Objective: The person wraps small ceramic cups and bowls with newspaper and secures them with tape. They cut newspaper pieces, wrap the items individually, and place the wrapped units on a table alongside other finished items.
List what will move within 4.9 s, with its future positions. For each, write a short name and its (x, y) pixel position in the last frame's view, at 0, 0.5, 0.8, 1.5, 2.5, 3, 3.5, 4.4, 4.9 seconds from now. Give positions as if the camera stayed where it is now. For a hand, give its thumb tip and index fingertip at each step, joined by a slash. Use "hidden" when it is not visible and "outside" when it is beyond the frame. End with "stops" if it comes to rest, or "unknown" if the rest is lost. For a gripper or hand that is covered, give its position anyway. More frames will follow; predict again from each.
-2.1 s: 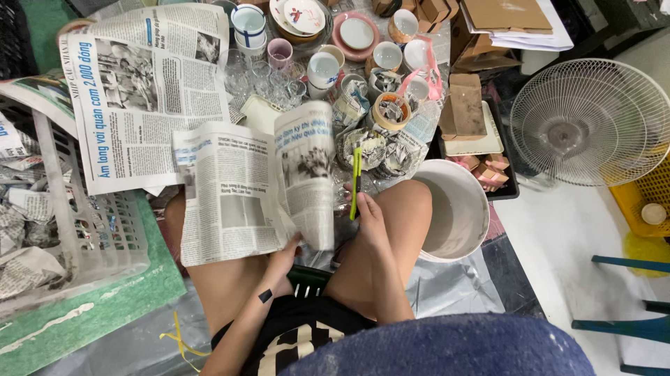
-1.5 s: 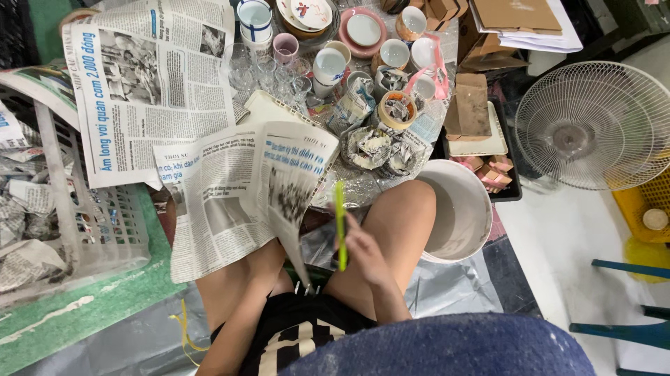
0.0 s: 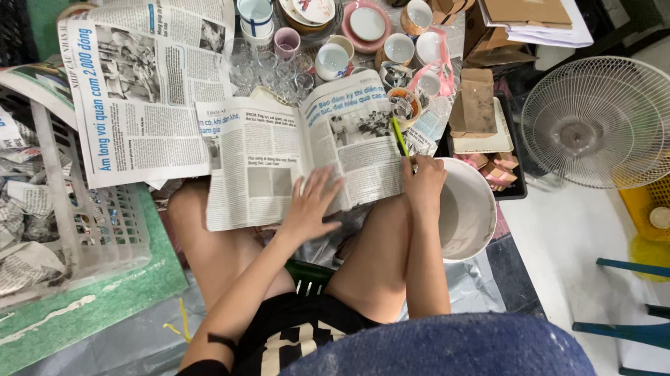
yellow-green utility knife: (400, 139) (294, 150) (301, 151) (283, 157) (267, 153) (264, 152) (269, 162) (276, 179) (270, 166)
newspaper sheet with blue headline: (304, 157) (300, 198) (290, 193) (274, 194) (267, 201) (271, 200) (277, 204) (278, 208) (272, 212)
left hand: (338, 222)/(340, 175) (337, 223)/(330, 199) (331, 222)/(317, 197) (238, 155)/(241, 146) (291, 191)/(269, 163) (283, 185)/(269, 166) (253, 151)/(248, 143) (259, 156)/(252, 158) (252, 154)/(250, 153)
right hand: (404, 159)/(410, 163) (312, 175)/(315, 172) (317, 166)/(317, 160) (290, 173)/(291, 156) (276, 164)/(275, 153) (274, 166)/(269, 149) (278, 176)/(273, 157) (287, 198)/(286, 179) (278, 180)/(276, 165)

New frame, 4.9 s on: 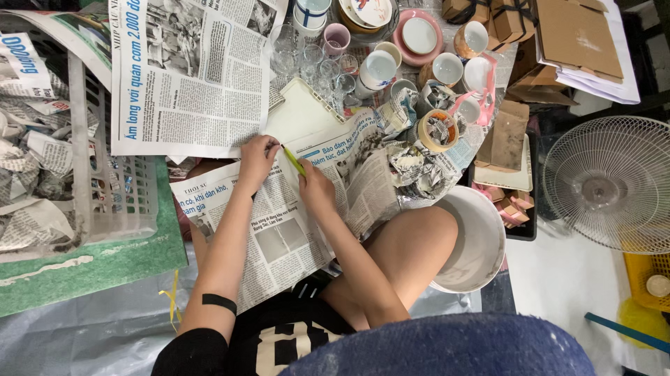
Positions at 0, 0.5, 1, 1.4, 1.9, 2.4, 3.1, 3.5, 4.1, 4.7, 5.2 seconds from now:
yellow-green utility knife: (294, 161) (290, 162) (295, 172) (292, 174) (280, 163) (285, 183) (295, 191) (296, 180) (306, 203) (317, 217) (322, 206)
newspaper sheet with blue headline: (288, 207) (285, 209) (280, 211) (276, 212) (280, 186) (274, 181) (274, 174) (275, 164) (275, 166) (278, 163) (276, 158)
left hand: (278, 145)/(276, 143) (278, 146)/(276, 144) (277, 146)/(275, 143) (285, 150)/(273, 149) (269, 131)/(260, 130) (266, 131)/(258, 132) (262, 116)/(254, 116) (287, 157)/(292, 141) (285, 158)/(291, 140) (285, 156)/(290, 139) (289, 158)/(290, 136)
right hand: (300, 176)/(301, 160) (298, 182)/(298, 168) (303, 198)/(302, 180) (305, 198)/(301, 181) (289, 183)/(288, 170) (294, 211)/(294, 189) (308, 215)/(305, 195) (307, 203)/(304, 186) (319, 232)/(316, 207) (332, 240)/(328, 221) (330, 227)/(332, 213)

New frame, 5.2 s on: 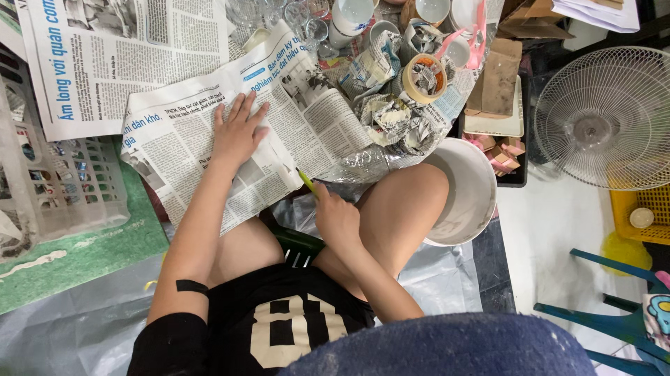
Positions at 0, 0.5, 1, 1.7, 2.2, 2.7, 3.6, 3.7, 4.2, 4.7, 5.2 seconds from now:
yellow-green utility knife: (308, 182) (301, 179) (307, 189) (295, 162) (373, 147) (325, 133) (315, 140) (319, 169) (355, 157) (357, 162) (357, 162)
newspaper sheet with blue headline: (254, 131) (256, 128) (257, 128) (254, 124) (259, 124) (251, 126) (247, 125) (251, 129) (212, 104) (229, 111) (221, 128)
left hand: (269, 130)/(267, 104) (275, 132)/(260, 95) (274, 131)/(260, 94) (276, 133)/(258, 93) (278, 134)/(259, 95) (304, 156)/(304, 151) (209, 175)/(149, 153) (213, 183)/(156, 164) (132, 153)/(117, 149) (139, 156)/(134, 147) (62, 152)/(60, 142)
right hand: (318, 203)/(319, 188) (314, 199)/(314, 185) (322, 214)/(316, 191) (300, 173)/(306, 167) (359, 164)/(367, 157) (308, 154)/(317, 150) (330, 152)/(331, 148) (337, 177)/(338, 169) (357, 172)/(364, 161) (291, 137)/(314, 117) (339, 127)/(341, 124)

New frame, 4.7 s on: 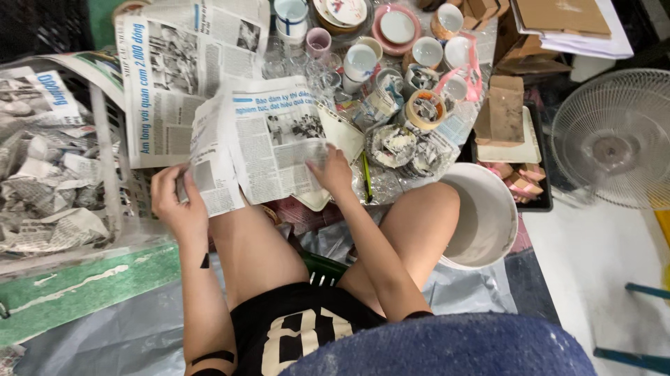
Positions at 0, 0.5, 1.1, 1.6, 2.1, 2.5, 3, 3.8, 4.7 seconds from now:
newspaper sheet with blue headline: (256, 141) (249, 155) (437, 161) (411, 123) (424, 119) (433, 128) (431, 123) (324, 147) (301, 157)
newspaper half page with grey picture: hidden hidden (228, 163) (166, 43) (191, 8) (192, 33) stops
white ceramic cup with blue pattern: (359, 62) (359, 62) (359, 62) (359, 62) (359, 62) (359, 62) (365, 76) (306, 151) (305, 154)
left hand: (186, 174)/(182, 167) (132, 170)/(130, 162) (150, 154)/(147, 147) (134, 91)/(114, 89) (181, 71)/(167, 74) (307, 89)/(305, 78) (366, 95)/(361, 86) (305, 172)/(300, 165) (305, 198)/(286, 162)
right hand: (310, 165)/(330, 147) (352, 154)/(354, 151) (496, 167)/(490, 165) (439, 161)/(453, 155) (456, 163)/(460, 159) (464, 170)/(466, 166) (458, 166)/(460, 159) (308, 197)/(301, 191) (312, 193)/(321, 167)

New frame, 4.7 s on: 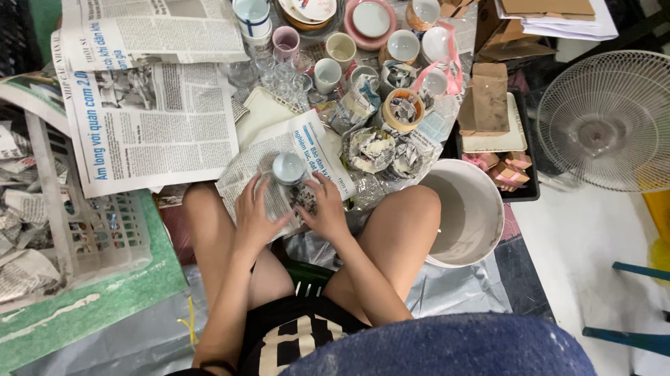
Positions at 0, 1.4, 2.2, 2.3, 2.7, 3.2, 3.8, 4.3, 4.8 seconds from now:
newspaper sheet with blue headline: (285, 172) (288, 161) (287, 157) (287, 157) (292, 155) (298, 154) stops
left hand: (292, 214)/(268, 180) (285, 180)/(270, 164) (283, 201)/(282, 188) (284, 202)/(281, 188) (292, 197)/(285, 183) (293, 210)/(292, 188) (301, 193)/(295, 184) (293, 188)/(290, 188) (294, 189)/(288, 191)
right hand: (299, 208)/(306, 181) (295, 201)/(293, 189) (297, 197)/(293, 197) (295, 198)/(294, 196) (319, 219)/(314, 188) (311, 194)/(308, 188) (304, 188)/(302, 182) (302, 203)/(302, 185) (296, 196)/(298, 178)

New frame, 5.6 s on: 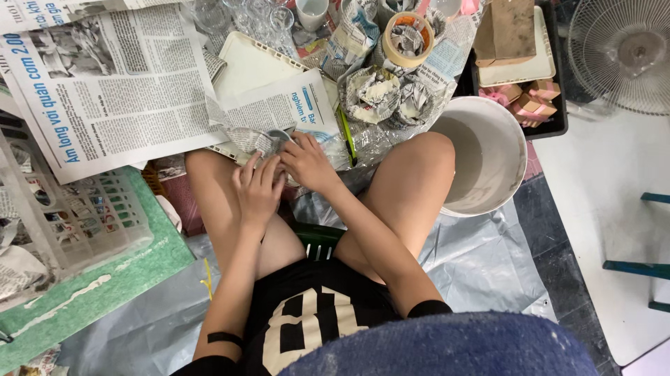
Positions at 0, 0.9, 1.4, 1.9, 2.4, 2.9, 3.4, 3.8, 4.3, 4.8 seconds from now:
newspaper sheet with blue headline: (281, 115) (277, 120) (267, 119) (269, 120) (271, 125) (273, 124) (274, 125) (278, 128) (280, 137) (282, 140)
white ceramic cup with blue pattern: (275, 141) (274, 140) (280, 142) (278, 150) (281, 155) (277, 151) (279, 150) (285, 150) (288, 163) (293, 157)
left hand: (280, 173)/(272, 157) (280, 161)/(280, 155) (282, 164)/(285, 157) (284, 164)/(282, 153) (289, 170)/(281, 154) (284, 167)/(284, 159) (284, 166)/(284, 161) (285, 171)/(285, 164) (288, 185)/(289, 179) (292, 178)/(293, 171)
right hand: (282, 166)/(282, 156) (311, 139)/(332, 134) (300, 148)/(317, 136) (292, 157)/(288, 145) (295, 164)/(285, 144) (290, 171)/(284, 150) (292, 161)/(287, 152) (288, 174)/(285, 156) (294, 148)/(316, 127) (301, 141)/(304, 139)

